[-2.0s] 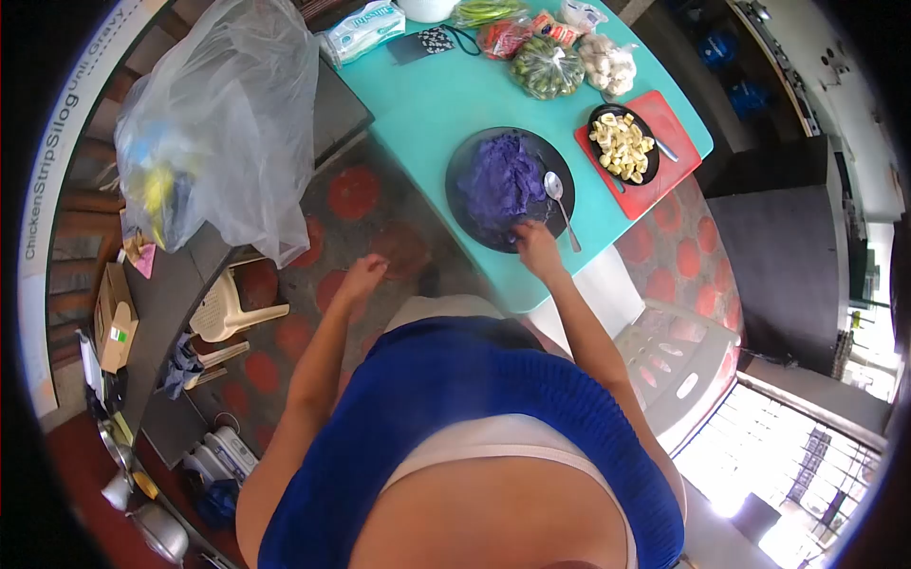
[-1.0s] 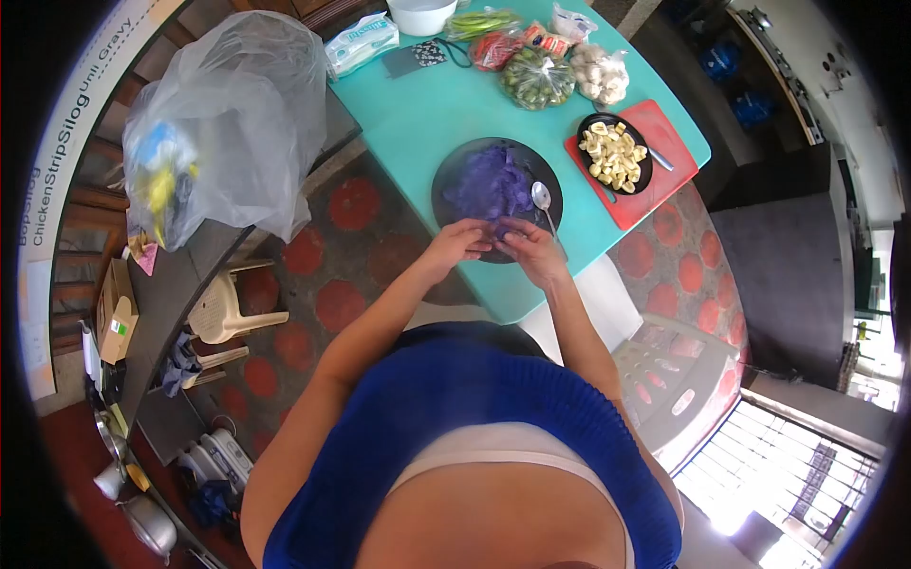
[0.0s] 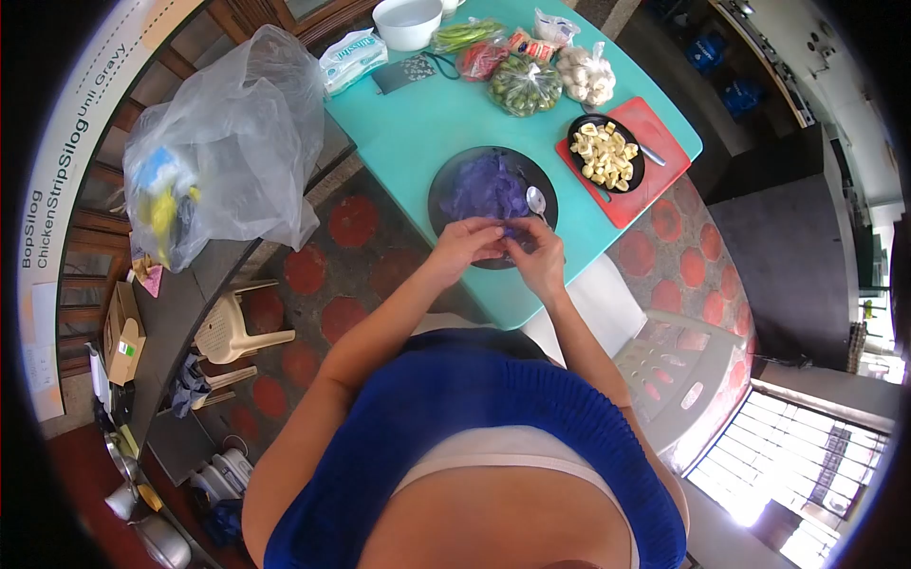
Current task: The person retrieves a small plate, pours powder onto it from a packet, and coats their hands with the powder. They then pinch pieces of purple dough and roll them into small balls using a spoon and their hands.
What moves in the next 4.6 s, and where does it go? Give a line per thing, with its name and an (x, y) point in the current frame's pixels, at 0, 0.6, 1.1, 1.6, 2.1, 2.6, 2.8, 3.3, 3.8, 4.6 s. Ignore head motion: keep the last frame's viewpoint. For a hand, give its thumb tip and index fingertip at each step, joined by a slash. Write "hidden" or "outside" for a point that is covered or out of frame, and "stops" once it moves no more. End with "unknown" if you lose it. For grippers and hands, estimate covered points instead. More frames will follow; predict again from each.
small piece of purple dough: (512, 235) (512, 244) (520, 247) (527, 253) (501, 235) hidden hidden hidden (509, 247) (505, 244)
left hand: (497, 226)/(503, 222) (500, 235)/(499, 233) (483, 234)/(483, 233) (461, 232)/(465, 232) (486, 209)/(506, 218) (478, 192)/(530, 202) (481, 188)/(533, 187) (469, 186)/(512, 182) (481, 189)/(540, 201) (501, 222)/(512, 231)
right hand: (508, 238)/(510, 220) (504, 245)/(507, 232) (524, 249)/(524, 240) (537, 243)/(530, 239) (500, 238)/(494, 226) (452, 232)/(460, 176) (470, 219)/(473, 168) (455, 235)/(476, 181) (529, 194)/(542, 163) (550, 233)/(560, 221)

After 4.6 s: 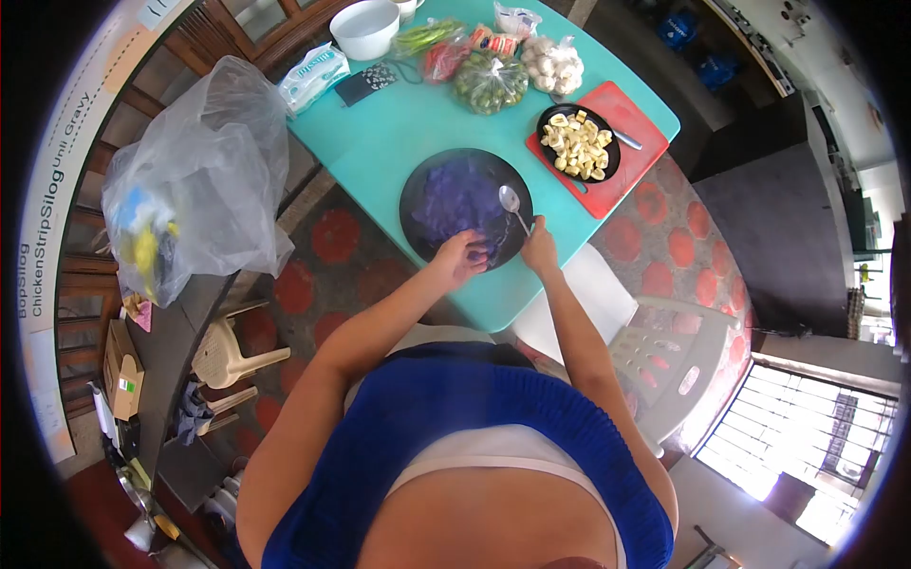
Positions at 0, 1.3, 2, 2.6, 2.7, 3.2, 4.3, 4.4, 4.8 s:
metal spoon: (518, 215) (540, 213) stops
small piece of purple dough: (480, 249) (483, 244) (458, 240) (416, 242) (413, 242) (406, 246) (435, 226) (427, 228) hidden
left hand: (473, 227)/(486, 234) (481, 237)/(473, 222) (448, 237)/(449, 231) (406, 234)/(413, 235) (401, 236)/(409, 235) (396, 242)/(403, 238) (423, 219)/(414, 195) (397, 199)/(416, 194) (408, 189)/(455, 192)
right hand: (526, 232)/(535, 219) (506, 241)/(502, 220) (454, 248)/(452, 233) (439, 226)/(440, 217) (433, 231)/(436, 221) (435, 233)/(436, 221) (452, 204)/(436, 202) (432, 218)/(424, 206) (419, 245)/(421, 202)

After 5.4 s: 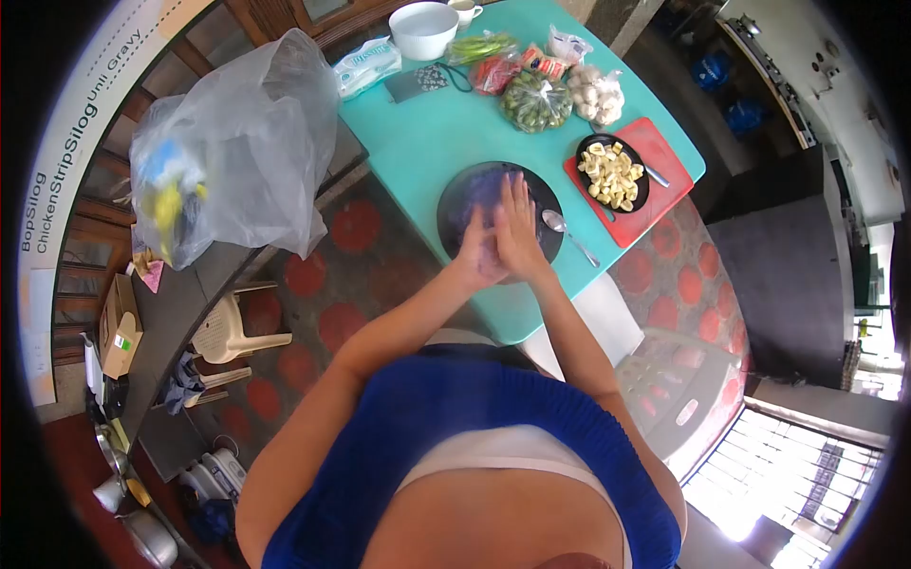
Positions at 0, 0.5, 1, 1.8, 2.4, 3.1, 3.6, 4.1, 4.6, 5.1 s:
small piece of purple dough: hidden hidden (519, 238) (508, 260) hidden hidden hidden hidden hidden hidden
left hand: (475, 196)/(520, 195) (472, 199)/(513, 193) (486, 203)/(538, 214) (502, 224)/(520, 239) (522, 216)/(536, 228) (552, 278)/(569, 286) (668, 444)/(670, 442) (757, 426)/(765, 433) (762, 376)/(759, 372) (789, 347)/(786, 341)
right hand: (492, 211)/(505, 175) (495, 227)/(506, 187) (537, 204)/(537, 177) (585, 234)/(587, 215) (620, 296)/(620, 279) (627, 462)/(629, 438) outside/(606, 560) (703, 536)/(699, 520) (659, 533)/(660, 532) (754, 407)/(753, 407)

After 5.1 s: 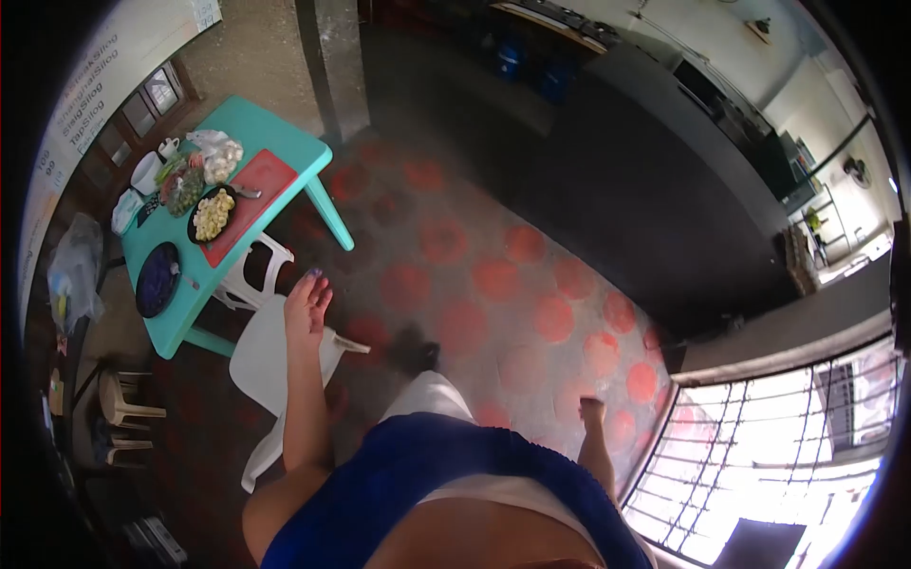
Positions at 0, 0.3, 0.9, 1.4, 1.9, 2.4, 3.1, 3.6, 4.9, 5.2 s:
left hand: (310, 273)/(312, 268) (312, 188)/(315, 183) (414, 106)/(417, 112) (394, 136)/(396, 142) (404, 40)/(395, 41) (408, 54)/(404, 58) (417, 13)/(415, 14) (467, 9)/(468, 11) (595, 37)/(603, 41) (629, 52)/(635, 57)
right hand: (576, 401)/(576, 401) (540, 265)/(537, 267) (560, 200)/(561, 202) (494, 70)/(499, 75) (511, 84)/(514, 87) (501, 66)/(503, 67) (482, 40)/(484, 43) (499, 33)/(499, 36) (572, 62)/(571, 65) (618, 69)/(619, 74)

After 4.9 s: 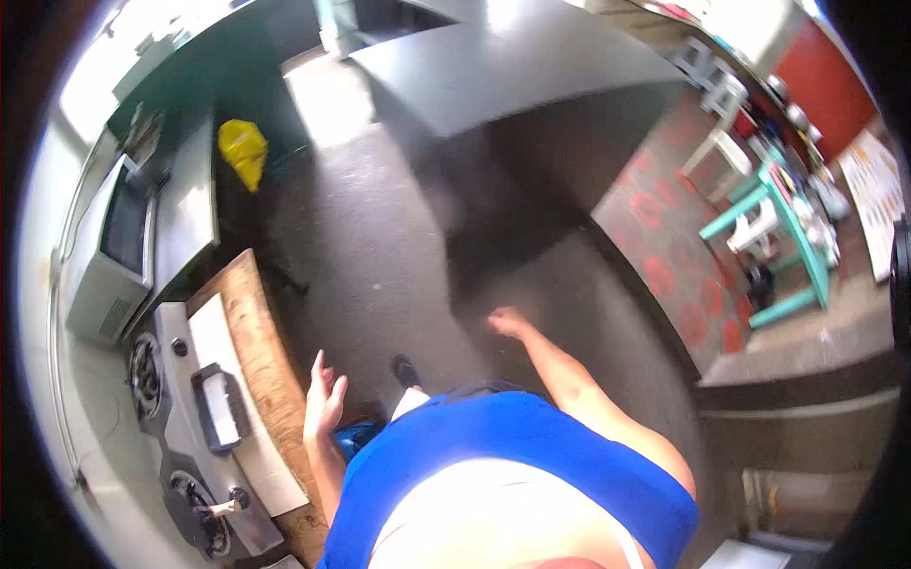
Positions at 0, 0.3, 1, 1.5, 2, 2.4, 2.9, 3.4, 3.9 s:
left hand: (344, 378)/(321, 351) (281, 243)/(273, 227) (274, 189)/(277, 193) (266, 151)/(265, 155) (352, 60)/(354, 56) (385, 36)/(390, 32) (398, 30)/(405, 29) (399, 28)/(406, 26) (403, 26)/(411, 25)
right hand: (489, 317)/(489, 317) (383, 219)/(386, 215) (349, 121)/(358, 119) (367, 95)/(373, 97) (388, 137)/(390, 144) (382, 125)/(383, 131) (339, 133)/(342, 136) (332, 122)/(333, 127) (313, 130)/(314, 133)

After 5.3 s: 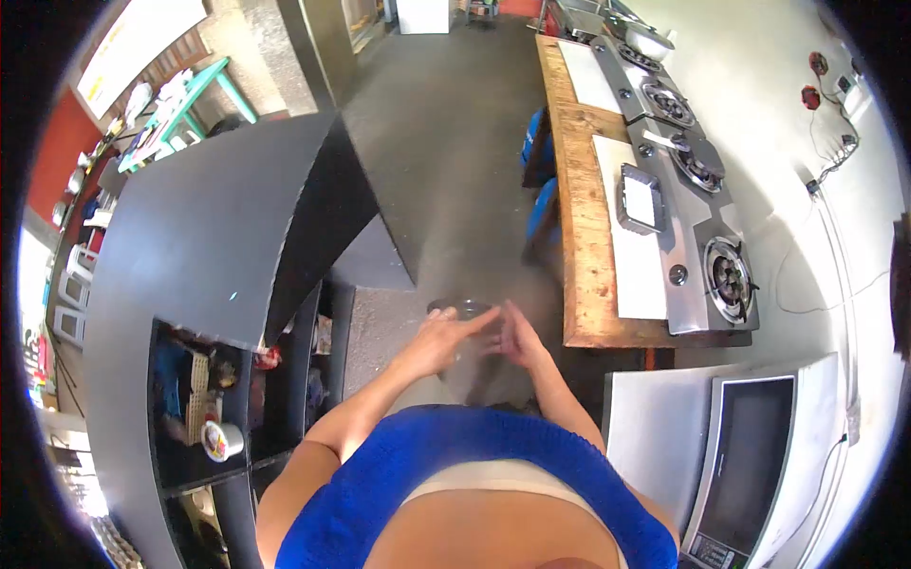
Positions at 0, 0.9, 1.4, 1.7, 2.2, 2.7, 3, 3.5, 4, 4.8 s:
small black plate: (467, 324) (466, 73) (401, 52) (330, 68) (241, 88) (191, 95) (175, 97) (155, 117) (153, 122) (147, 111)
left hand: (453, 340)/(494, 310) (436, 62)/(434, 53) (354, 169)/(352, 177) (364, 207)/(367, 212) (233, 158)/(233, 162) (181, 101)/(180, 107) (169, 105)/(167, 108) (151, 126)/(149, 127) (150, 130)/(146, 134) (152, 100)/(152, 103)
right hand: (506, 297)/(484, 305) (488, 95)/(488, 88) (415, 55)/(413, 55) (340, 64)/(339, 68) (248, 82)/(247, 87) (197, 89)/(198, 94) (182, 92)/(183, 96) (169, 93)/(171, 92) (164, 90)/(163, 88) (154, 77)/(153, 79)

